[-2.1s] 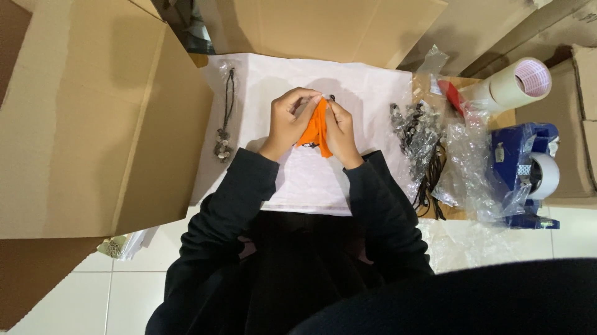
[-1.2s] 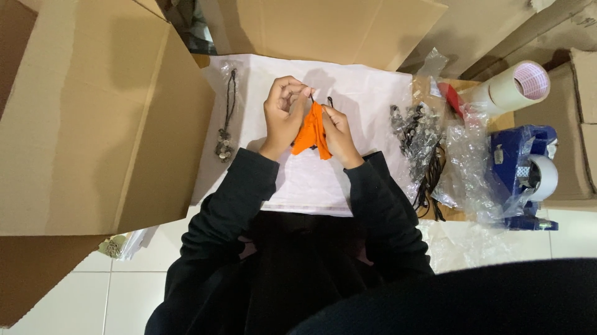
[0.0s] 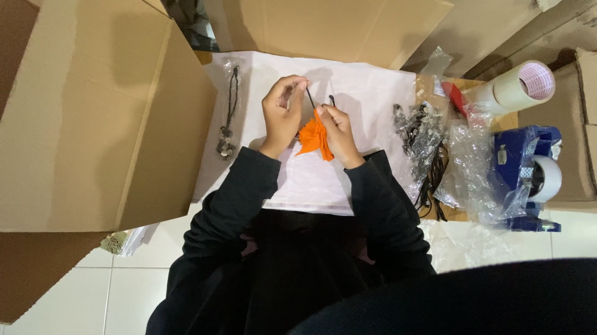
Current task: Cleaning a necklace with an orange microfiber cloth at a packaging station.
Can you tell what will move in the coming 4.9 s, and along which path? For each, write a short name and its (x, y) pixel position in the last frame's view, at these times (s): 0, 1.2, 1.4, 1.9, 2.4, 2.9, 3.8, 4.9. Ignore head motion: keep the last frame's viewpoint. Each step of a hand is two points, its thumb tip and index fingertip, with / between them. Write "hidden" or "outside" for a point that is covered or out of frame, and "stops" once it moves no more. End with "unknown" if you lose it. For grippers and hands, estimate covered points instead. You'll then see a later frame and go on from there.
orange microfiber cloth: (313, 136) (312, 138) (310, 137) (307, 129) (311, 125) (325, 121) (325, 119) (326, 124)
beaded necklace with black cord: (312, 116) (299, 122) (298, 117) (303, 132) (301, 131) (308, 132) (310, 133) (313, 131)
left hand: (304, 83)/(307, 79) (264, 70)/(263, 63) (249, 65)/(250, 60) (243, 63)/(242, 57) (231, 62)/(233, 56) (329, 108)/(320, 100) (322, 103)/(323, 106) (327, 107)/(330, 111)
right hand: (318, 108)/(322, 125) (308, 118)/(313, 133) (304, 120)/(306, 133) (309, 113)/(309, 117) (305, 119)/(311, 109) (329, 101)/(333, 91) (326, 100)/(323, 93) (335, 100)/(336, 108)

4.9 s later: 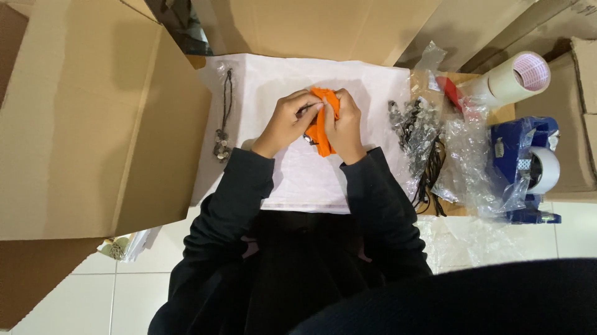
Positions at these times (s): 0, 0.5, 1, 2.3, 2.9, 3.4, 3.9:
orange microfiber cloth: (321, 123) (318, 127) (311, 127) (309, 130) (308, 130) (307, 129) (319, 128)
beaded necklace with black cord: (308, 130) (304, 129) (304, 117) (299, 109) (297, 106) (299, 106) (302, 109)
left hand: (321, 106)/(324, 109) (309, 91)/(309, 101) (302, 88)/(304, 97) (293, 84)/(296, 92) (287, 82)/(290, 90) (287, 81)/(289, 89) (320, 102)/(314, 97)
right hand: (329, 98)/(330, 106) (316, 102)/(313, 112) (312, 104)/(313, 121) (307, 111)/(300, 116) (299, 117)/(292, 115) (310, 110)/(302, 115) (328, 105)/(320, 108)

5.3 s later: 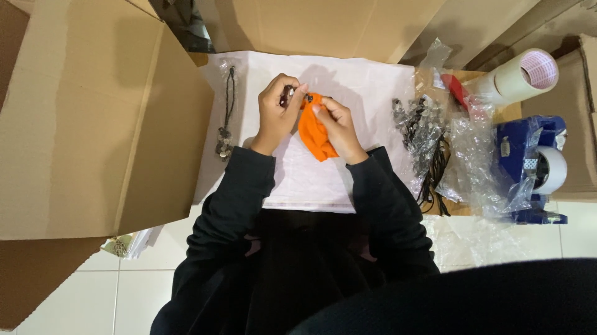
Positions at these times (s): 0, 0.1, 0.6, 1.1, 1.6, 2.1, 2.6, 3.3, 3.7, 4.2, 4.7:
orange microfiber cloth: (314, 128) (314, 129) (314, 129) (319, 122) (313, 133) (310, 131) (310, 130) (313, 129) (312, 129) (313, 126) (325, 120)
left hand: (306, 85)/(300, 91) (307, 86)/(302, 92) (306, 85)/(301, 92) (296, 78)/(292, 85) (301, 81)/(297, 88) (290, 76)/(287, 85) (289, 76)/(287, 85) (294, 77)/(289, 86) (298, 79)/(293, 88) (289, 77)/(292, 86) (320, 98)/(321, 94)
right hand: (311, 109)/(309, 113) (314, 105)/(310, 114) (318, 103)/(312, 114) (324, 101)/(323, 94) (312, 109)/(310, 122) (307, 110)/(307, 123) (304, 112)/(301, 114) (313, 106)/(312, 117) (310, 109)/(308, 107) (308, 113)/(312, 107) (334, 100)/(334, 105)

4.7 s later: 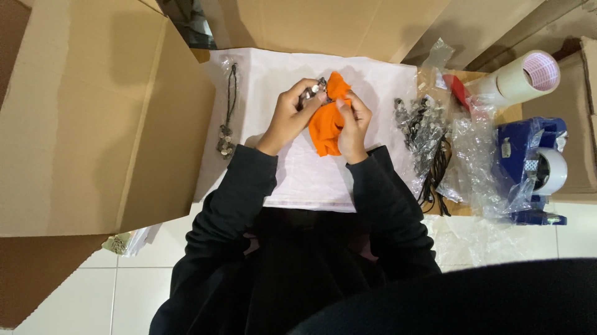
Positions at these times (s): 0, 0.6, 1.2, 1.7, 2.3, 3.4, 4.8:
beaded necklace with black cord: (313, 90) (315, 93) (316, 97) (318, 98) (319, 100) (319, 103) (313, 99)
right hand: (336, 99)/(337, 104) (348, 93)/(333, 98) (333, 94)/(333, 93) (343, 96)/(347, 100) (340, 95)/(341, 97) (336, 99)/(338, 101) (333, 99)/(335, 102)

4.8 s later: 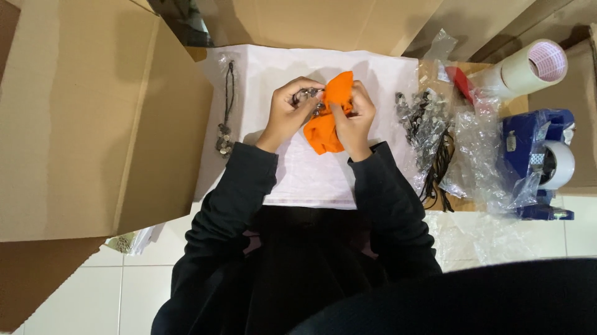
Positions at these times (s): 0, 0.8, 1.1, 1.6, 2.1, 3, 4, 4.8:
right hand: (331, 95)/(333, 98) (331, 94)/(330, 97) (331, 100)/(328, 103) (346, 93)/(344, 96) (322, 97)/(328, 87) (324, 94)/(325, 90) (331, 96)/(329, 87) (331, 94)/(329, 94)

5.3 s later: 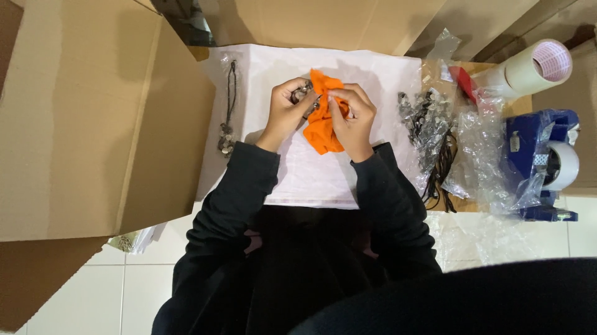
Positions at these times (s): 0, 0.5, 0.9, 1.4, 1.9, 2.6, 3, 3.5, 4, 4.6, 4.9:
beaded necklace with black cord: (305, 94) (309, 96) (308, 96) (306, 89) (307, 96) (297, 86) (298, 85) (293, 82) (300, 88) (294, 83) (295, 82)
left hand: (319, 91)/(315, 93) (322, 93)/(317, 99) (322, 90)/(319, 93) (323, 84)/(321, 78) (329, 89)/(324, 84) (315, 81)/(312, 79) (314, 79)/(312, 77) (309, 75)/(306, 72) (315, 82)/(313, 80) (308, 79)/(306, 77) (306, 76)/(306, 74)
right hand: (332, 93)/(328, 92) (330, 98)/(332, 90) (332, 92)/(330, 85) (322, 97)/(322, 81) (335, 89)/(326, 98) (319, 99)/(313, 107) (327, 96)/(323, 103) (332, 88)/(322, 95) (337, 85)/(336, 73) (316, 99)/(312, 100) (330, 93)/(325, 97)

